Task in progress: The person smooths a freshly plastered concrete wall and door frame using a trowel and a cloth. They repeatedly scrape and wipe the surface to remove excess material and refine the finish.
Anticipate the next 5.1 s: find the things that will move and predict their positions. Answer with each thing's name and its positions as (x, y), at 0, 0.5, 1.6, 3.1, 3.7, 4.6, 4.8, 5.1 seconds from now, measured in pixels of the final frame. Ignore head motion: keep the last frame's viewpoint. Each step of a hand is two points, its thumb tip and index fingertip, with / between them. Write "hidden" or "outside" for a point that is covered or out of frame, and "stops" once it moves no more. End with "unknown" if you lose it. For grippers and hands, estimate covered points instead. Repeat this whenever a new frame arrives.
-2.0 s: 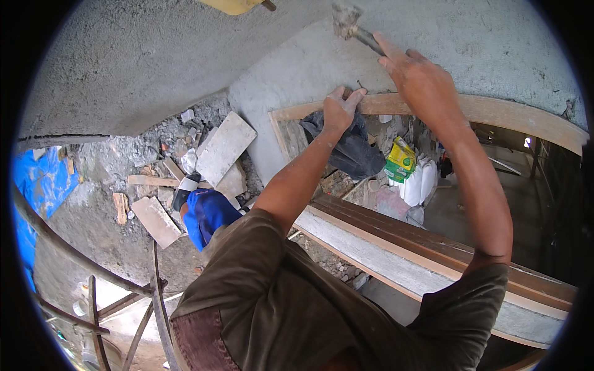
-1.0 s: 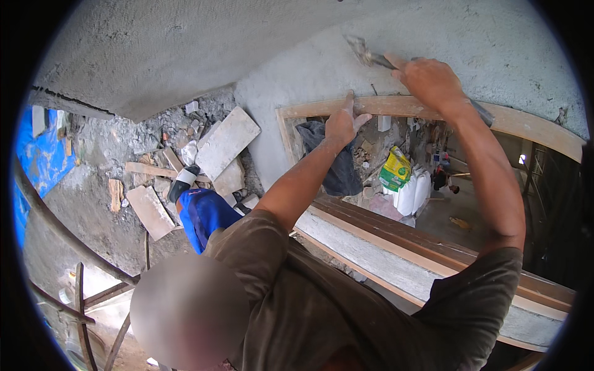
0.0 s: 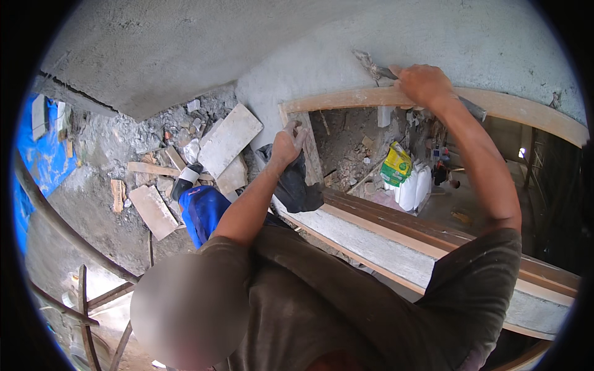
small metal hatchet: (382, 71) (347, 44) (345, 119) (315, 69) (337, 84) (317, 109) (318, 89) (328, 77)
black cloth-like bag: (295, 184) (273, 188) (233, 196) (153, 147) (148, 154) (147, 163) (151, 159) (153, 163)
left hand: (303, 128)/(294, 123) (280, 133)/(273, 129) (218, 140)/(214, 139) (157, 94)/(153, 99) (148, 102)/(145, 107) (150, 117)/(146, 120) (155, 114)/(151, 117) (156, 117)/(151, 120)
right hand: (391, 71)/(384, 53) (382, 70)/(376, 48) (344, 137)/(351, 138) (308, 82)/(309, 98) (322, 91)/(321, 107) (323, 97)/(325, 105) (313, 90)/(314, 103) (311, 86)/(312, 99)

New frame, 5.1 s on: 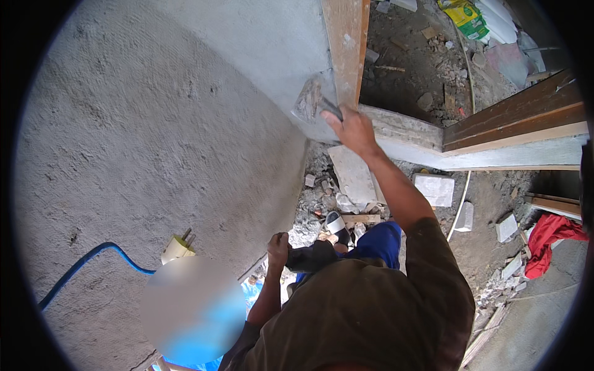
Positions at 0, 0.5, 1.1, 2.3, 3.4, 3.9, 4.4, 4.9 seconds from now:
small metal hatchet: (320, 102) (319, 131) (334, 99) (323, 97) (447, 234) (364, 192) (427, 210) (489, 198)
black cloth-like bag: (311, 257) (311, 256) (312, 256) (316, 253) (369, 181) (355, 243) (398, 231) (458, 219)
left hand: (285, 236)/(286, 237) (286, 235)/(287, 236) (286, 232)/(287, 233) (291, 227)/(291, 227) (333, 132)/(336, 138) (354, 189)/(353, 190) (388, 234)/(386, 217) (440, 214)/(433, 210)
right hand: (322, 128)/(339, 126) (322, 138)/(340, 133) (327, 124)/(345, 126) (322, 115)/(338, 114) (435, 238)/(432, 245) (362, 227)/(366, 222) (415, 230)/(418, 230) (479, 216)/(477, 219)

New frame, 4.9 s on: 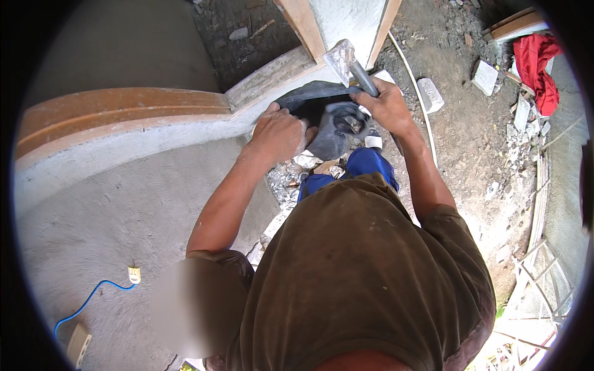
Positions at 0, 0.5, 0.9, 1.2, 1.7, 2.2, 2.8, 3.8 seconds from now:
small metal hatchet: (353, 69) (414, 67) (428, 62) (434, 54) (415, 51) (403, 51) (398, 47) (370, 30)
black cloth-like bag: (329, 119) (390, 109) (399, 96) (385, 89) (371, 99) (364, 100) (357, 96) (350, 85)
left hand: (300, 133)/(293, 134) (374, 154)/(389, 141) (392, 109)/(392, 98) (361, 111)/(368, 98) (359, 124)/(359, 103) (341, 114)/(340, 98) (347, 100)/(338, 98) (347, 84)/(336, 85)
right hand: (354, 97)/(363, 99) (401, 80)/(402, 82) (418, 77)/(417, 80) (421, 67)/(420, 67) (403, 66)/(404, 66) (396, 72)/(401, 75) (388, 65)/(392, 68) (365, 60)/(373, 57)

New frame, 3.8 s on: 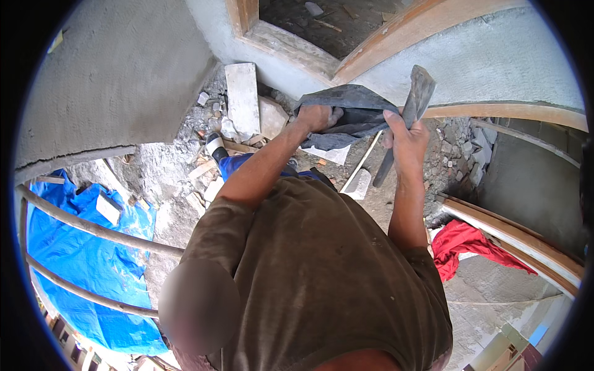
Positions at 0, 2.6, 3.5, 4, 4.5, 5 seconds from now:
small metal hatchet: (413, 104) (328, 134) (428, 181) (417, 159) (392, 106) (404, 75)
black cloth-like bag: (347, 113) (272, 131) (390, 175) (366, 145) (353, 104) (365, 87)
left hand: (340, 112)/(331, 105) (264, 129)/(263, 125) (377, 170)/(372, 169) (384, 152)/(385, 147) (369, 89)/(373, 82) (394, 55)/(394, 62)
right hand: (387, 110)/(391, 116) (306, 133)/(308, 139) (418, 176)/(411, 179) (403, 153)/(399, 153) (378, 96)/(373, 100) (394, 65)/(391, 67)

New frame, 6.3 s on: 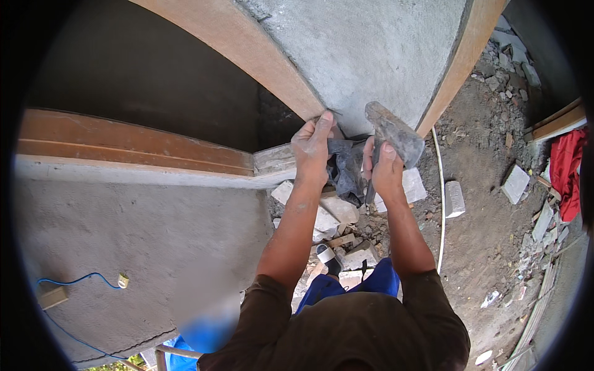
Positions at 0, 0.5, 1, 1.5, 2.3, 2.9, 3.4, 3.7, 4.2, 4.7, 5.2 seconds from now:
small metal hatchet: (388, 137) (400, 176) (345, 137) (395, 167) (344, 134) (371, 153) (332, 176) (334, 169) (339, 139) (340, 144) (370, 173)
black cloth-like bag: (345, 167) (290, 149) (300, 146) (303, 151) (301, 149) (304, 148) (300, 150) (298, 151) (299, 148) (298, 150) (302, 152)
left hand: (328, 114)/(330, 124) (316, 89)/(263, 65) (323, 89)/(263, 66) (318, 90)/(261, 69) (322, 89)/(264, 66) (326, 90)/(264, 64) unknown
right hand: (382, 141)/(366, 140) (381, 177)/(353, 171) (345, 148)/(326, 163) (379, 173)/(347, 175) (350, 153)/(331, 165) (354, 160)/(336, 163) (335, 171)/(351, 165) (335, 175)/(355, 165) (340, 150)/(365, 145) (341, 160)/(365, 156) (366, 185)/(380, 190)

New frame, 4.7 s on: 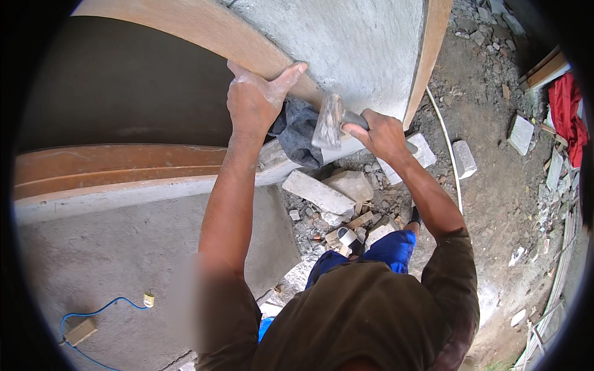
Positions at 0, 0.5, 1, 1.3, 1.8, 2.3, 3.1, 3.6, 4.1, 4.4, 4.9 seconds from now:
small metal hatchet: (339, 120) (374, 144) (429, 176) (477, 160) (565, 146) (568, 106) hidden hidden hidden hidden hidden
black cloth-like bag: (297, 132) (301, 134) (376, 179) (469, 197) (561, 144) (554, 113) hidden hidden hidden hidden hidden
left hand: (306, 73)/(241, 63) (291, 71)/(238, 61) (370, 134)/(362, 127) (467, 146)/(462, 140) (571, 129)/(564, 132) (549, 119)/(546, 123) unknown
right hand: (342, 135)/(366, 127) (373, 156)/(389, 160) (416, 191)/(418, 184) (479, 178)/(466, 168) (560, 148)/(550, 138) (567, 105)/(563, 103) unknown

